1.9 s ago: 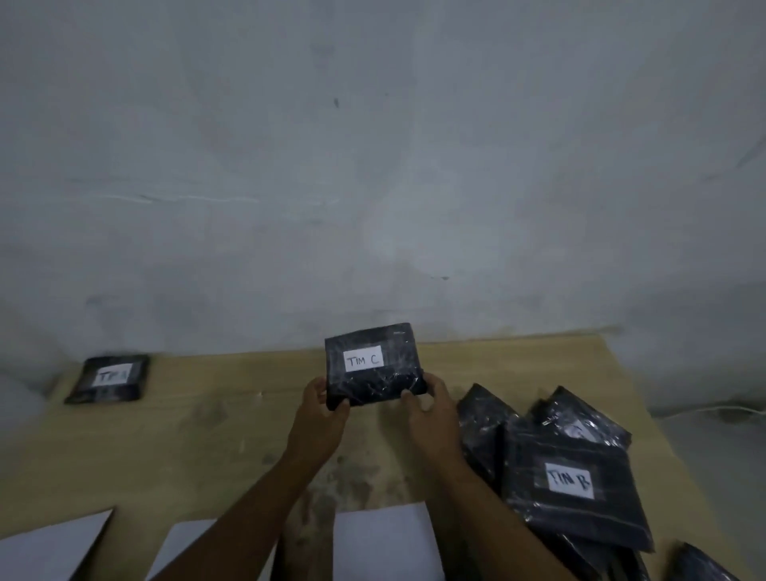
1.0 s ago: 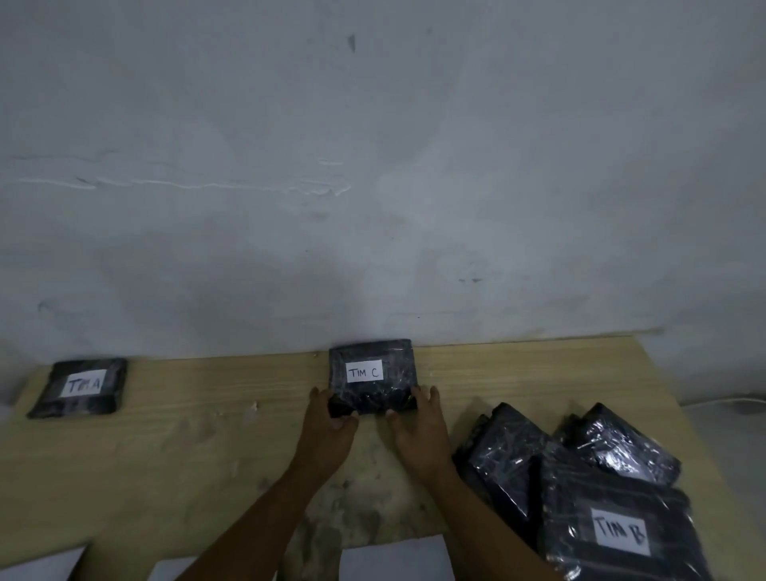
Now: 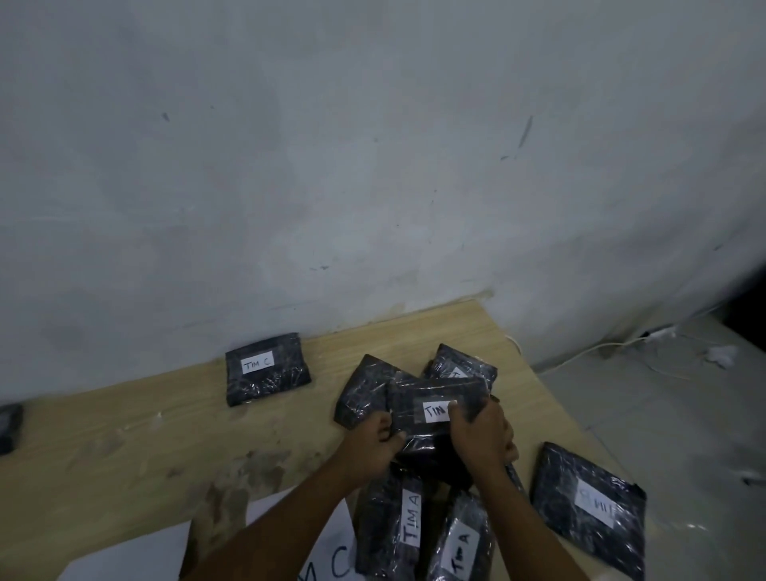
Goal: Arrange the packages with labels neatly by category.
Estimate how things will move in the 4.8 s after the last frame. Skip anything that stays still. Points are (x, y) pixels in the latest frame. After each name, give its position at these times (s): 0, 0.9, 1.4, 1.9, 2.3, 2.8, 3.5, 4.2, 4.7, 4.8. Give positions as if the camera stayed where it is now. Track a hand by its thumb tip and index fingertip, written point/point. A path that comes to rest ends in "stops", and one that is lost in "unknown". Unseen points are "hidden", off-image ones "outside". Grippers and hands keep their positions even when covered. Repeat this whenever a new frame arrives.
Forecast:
flat rectangular black package labeled TIM B: (438, 410) (224, 417) (126, 438) (152, 400) (147, 400) stops
large black box package labeled TIM B: (377, 398) (377, 398) (377, 398) (377, 398) (377, 398) (377, 398) (408, 412) (398, 403) (219, 412) (174, 422)
left hand: (404, 434)/(395, 416) (124, 446)/(119, 442) (16, 464)/(12, 463) (72, 413)/(67, 410) (82, 409)/(77, 406) (187, 426)/(190, 423) (356, 415)/(345, 404) (340, 415)/(329, 402) (169, 414)/(168, 415) (126, 437)/(131, 434)
right hand: (452, 401)/(474, 402) (233, 415)/(249, 401) (126, 435)/(131, 428) (152, 393)/(150, 393) (162, 394)/(165, 391) (234, 403)/(236, 397) (458, 437)/(477, 434) (463, 421)/(475, 412) (321, 406)/(331, 398) (288, 409)/(298, 400)

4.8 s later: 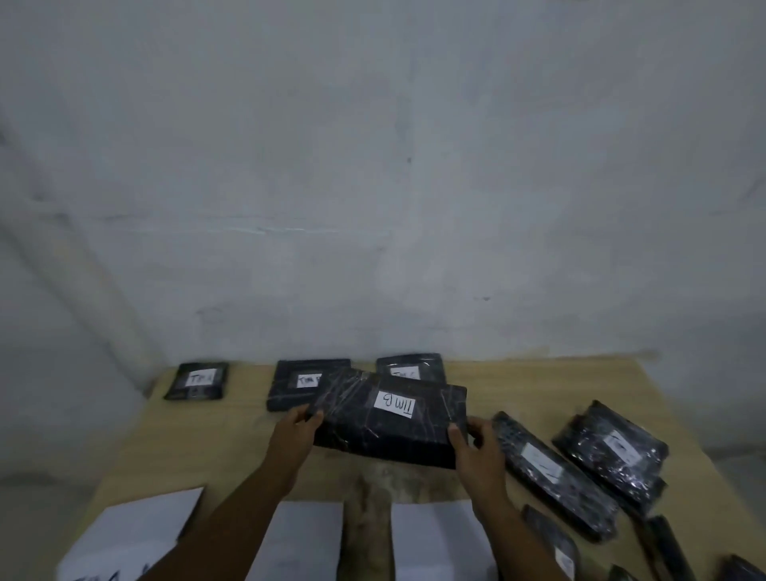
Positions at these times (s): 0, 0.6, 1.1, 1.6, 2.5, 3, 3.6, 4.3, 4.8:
large black box package labeled TIM B: (389, 414) (322, 382) (322, 381) (314, 374) stops
thick black package labeled TIM A: (552, 543) (552, 543) (552, 543) (552, 543) (552, 543) (557, 546) (453, 472) (212, 427) (188, 374)
left hand: (321, 414)/(320, 411) (256, 391)/(256, 380) (267, 386)/(262, 381) (272, 397)/(261, 387) (510, 542)/(507, 532) outside/(547, 515) (445, 504)/(425, 441) (170, 430)/(156, 426) (146, 385)/(141, 370)
right hand: (451, 427)/(458, 421) (369, 391)/(374, 373) (353, 384)/(373, 360) (380, 402)/(393, 390) (587, 561)/(591, 542) (588, 564)/(581, 545) (482, 445)/(501, 426) (224, 423)/(236, 411) (194, 386)/(213, 372)

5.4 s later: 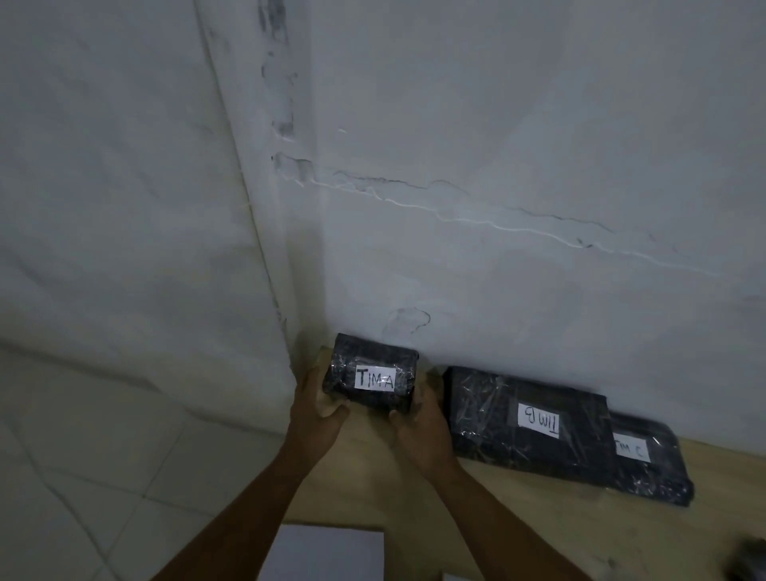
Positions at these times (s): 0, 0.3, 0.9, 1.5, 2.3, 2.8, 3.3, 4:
small thick black package labeled Tim A: outside outside outside outside outside (559, 540) (372, 444) (366, 425)
left hand: (350, 404)/(330, 360) (374, 443)/(357, 420) outside outside outside outside/(497, 546) (335, 460)/(326, 449) (341, 456)/(319, 424)
right hand: (394, 413)/(406, 378) (420, 450)/(434, 421) outside outside outside outside/(614, 570) (396, 465)/(406, 465) (387, 446)/(407, 433)

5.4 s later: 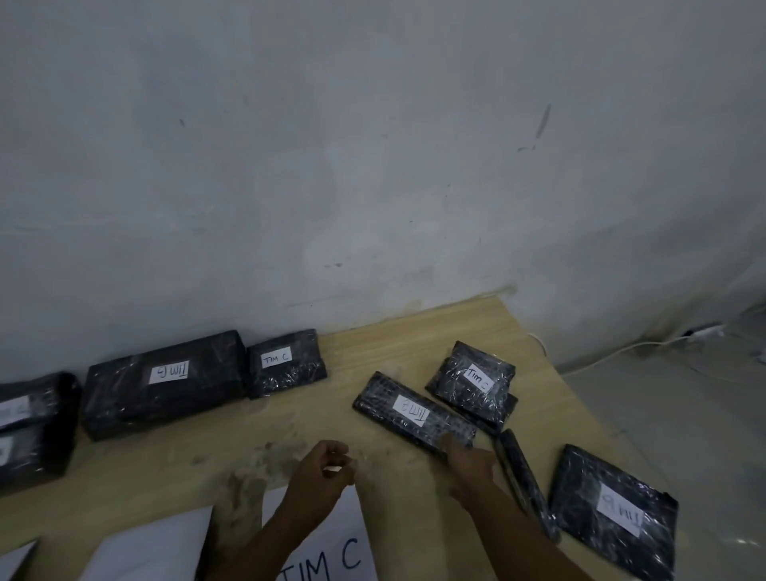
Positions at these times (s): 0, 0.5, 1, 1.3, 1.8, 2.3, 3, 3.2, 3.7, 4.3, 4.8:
long black package labeled TIM B: (413, 413) (411, 412) (325, 407) (230, 393) (163, 355) (158, 354) stops
slim black package labeled TIM A: (527, 483) (527, 483) (527, 483) (527, 483) (527, 483) (527, 483) (527, 483) (524, 480) (518, 472) (500, 463) (360, 422)
left hand: (353, 461)/(349, 454) (344, 442)/(341, 435) (257, 431)/(248, 423) (138, 434)/(128, 422) (75, 393)/(61, 384) (71, 396)/(50, 390) (323, 432)/(322, 425) (406, 448)/(404, 445) (480, 459)/(477, 454) (460, 435)/(443, 419) (317, 423)/(309, 417)
right hand: (441, 434)/(483, 459) (449, 435)/(451, 444) (369, 409)/(375, 403) (265, 390)/(289, 379) (183, 341)/(206, 336) (197, 342)/(215, 341) (397, 419)/(402, 416) (479, 449)/(488, 446) (527, 513)/(541, 505) (534, 478)/(519, 482) (396, 416)/(398, 410)

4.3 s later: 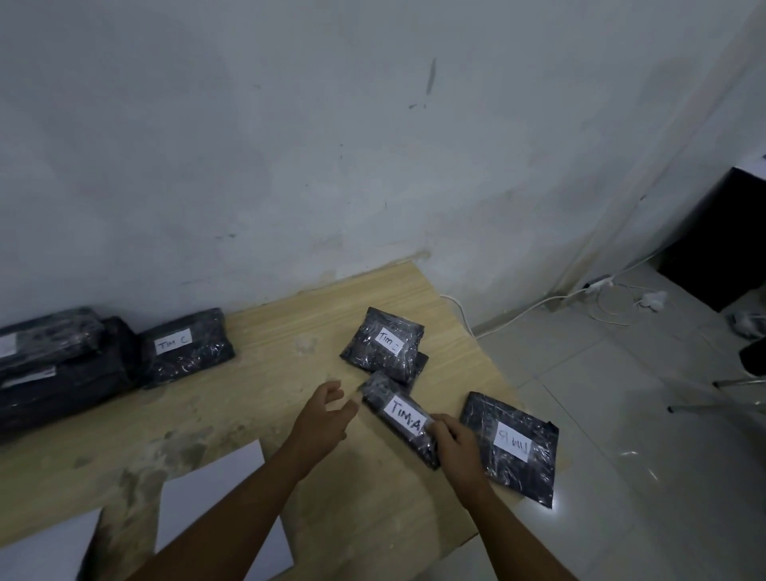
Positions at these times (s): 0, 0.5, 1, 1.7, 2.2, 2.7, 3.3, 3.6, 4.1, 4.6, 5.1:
slim black package labeled TIM A: (402, 417) (259, 398) outside outside outside outside stops
flat square black package labeled TIM B: (510, 444) (510, 444) (510, 444) (510, 444) (510, 444) (510, 444) (510, 444) (510, 444) (502, 441) (505, 424) (441, 352)
left hand: (358, 396)/(344, 382) (204, 405)/(196, 400) outside outside outside outside (98, 445)/(96, 439) (295, 422)/(293, 417) (425, 436)/(420, 430) (433, 417)/(429, 415) (367, 369)/(362, 369)
right hand: (429, 425)/(416, 431) (291, 386)/(295, 380) outside outside outside outside (190, 427)/(192, 418) (355, 410)/(357, 404) (517, 475)/(545, 481) (541, 457)/(537, 452) (481, 378)/(475, 374)

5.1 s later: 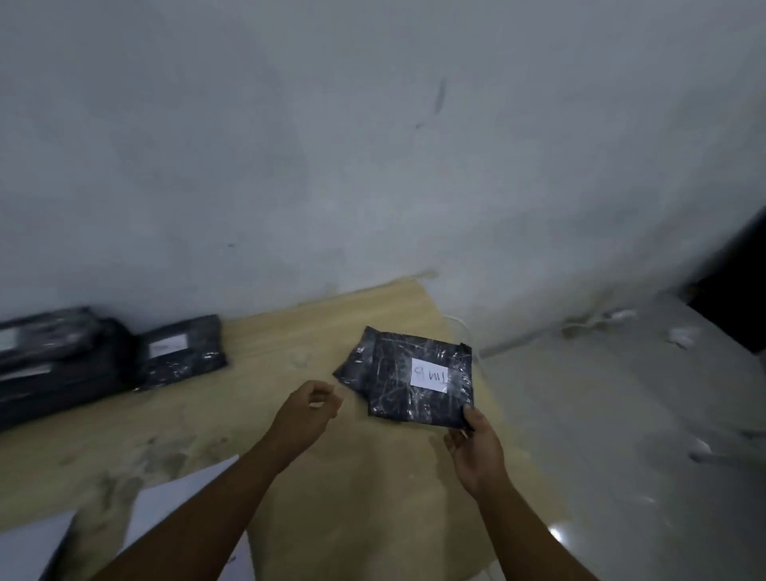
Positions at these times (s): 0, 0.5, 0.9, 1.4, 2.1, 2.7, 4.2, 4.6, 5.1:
flat square black package labeled TIM B: (420, 379) (211, 371) (57, 402) outside (20, 455) outside stops
small square black package labeled Tim C: (357, 363) (357, 363) (357, 363) (357, 363) (357, 363) (357, 363) (233, 372) (156, 337) (134, 337)
left hand: (337, 394)/(333, 393) (90, 384)/(79, 380) outside outside outside (127, 432)/(124, 419) (188, 395)/(187, 391) (124, 364)/(112, 357) (139, 368)/(129, 353)
right hand: (460, 408)/(454, 404) (245, 335)/(238, 340) outside/(11, 367) (22, 391)/(64, 376) (24, 448)/(77, 412) (243, 400)/(256, 395) (267, 381)/(267, 377) (197, 354)/(203, 342) (197, 356)/(211, 344)

